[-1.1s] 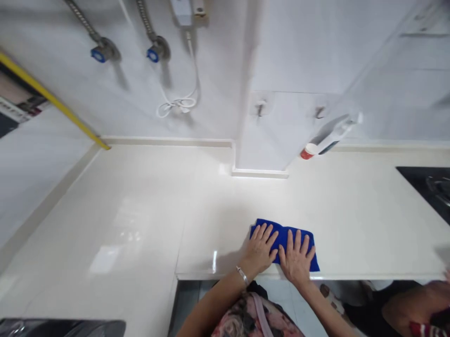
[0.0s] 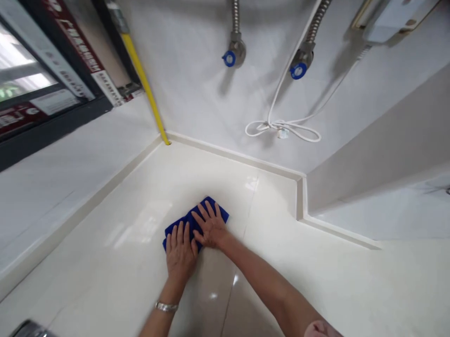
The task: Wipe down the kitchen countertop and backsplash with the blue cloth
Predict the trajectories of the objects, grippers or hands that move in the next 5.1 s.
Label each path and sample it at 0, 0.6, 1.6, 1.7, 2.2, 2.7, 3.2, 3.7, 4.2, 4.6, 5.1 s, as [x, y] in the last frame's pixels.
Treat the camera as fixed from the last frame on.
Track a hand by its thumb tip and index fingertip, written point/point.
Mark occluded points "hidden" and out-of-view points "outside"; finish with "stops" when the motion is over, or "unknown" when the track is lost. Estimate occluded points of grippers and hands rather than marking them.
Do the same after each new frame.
blue cloth: [195, 224] [257, 179] [336, 298] [356, 313] [411, 335] outside outside outside [441, 265] [444, 328] [365, 316]
left hand: [192, 240]/[187, 224] [253, 185]/[251, 174] unknown
right hand: [193, 233]/[192, 213] [257, 182]/[260, 171] [333, 313]/[343, 288] [357, 329]/[368, 304] outside/[436, 333] [449, 302]/outside outside [449, 242]/outside [440, 265]/[444, 255] [438, 325]/[448, 306] [361, 313]/[366, 288]

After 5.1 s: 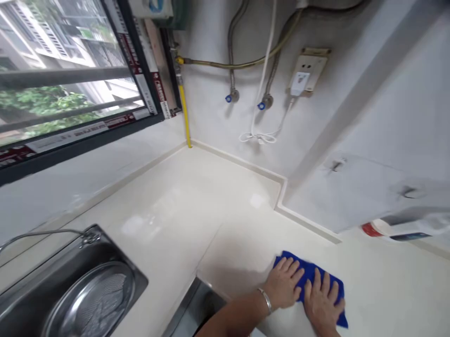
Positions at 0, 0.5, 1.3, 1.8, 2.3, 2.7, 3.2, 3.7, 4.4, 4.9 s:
blue cloth: [310, 285] [205, 253] [151, 233] [127, 210] [113, 212] [110, 213] [131, 199] [136, 198] [140, 204] [136, 204]
left hand: [302, 293]/[304, 271] [199, 268]/[200, 249] [146, 250]/[142, 236] [121, 223]/[114, 216] [106, 221]/[88, 222] [96, 216]/[88, 224] [118, 204]/[114, 208] [130, 202]/[123, 202] [48, 330]/[64, 305] outside
right hand: [309, 284]/[318, 268] [210, 252]/[212, 235] [150, 237]/[148, 223] [126, 211]/[126, 202] [111, 210]/[112, 206] [103, 208]/[106, 209] [124, 194]/[127, 195] [133, 194]/[134, 191] [126, 215]/[122, 210] [121, 215]/[118, 213]

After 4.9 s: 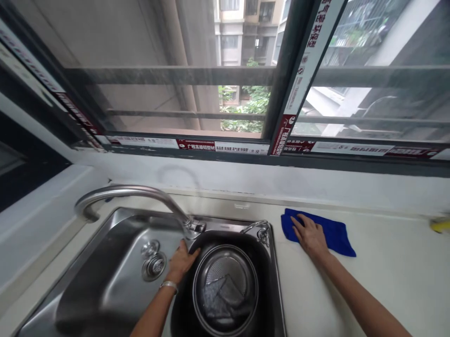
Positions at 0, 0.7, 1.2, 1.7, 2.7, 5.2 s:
blue cloth: [318, 232] [242, 213] [255, 217] [238, 214] [250, 217] [314, 222]
right hand: [296, 226]/[291, 218] [223, 206]/[221, 208] [240, 216]/[232, 210] [215, 208]/[214, 204] [231, 216]/[224, 214] [299, 216]/[292, 210]

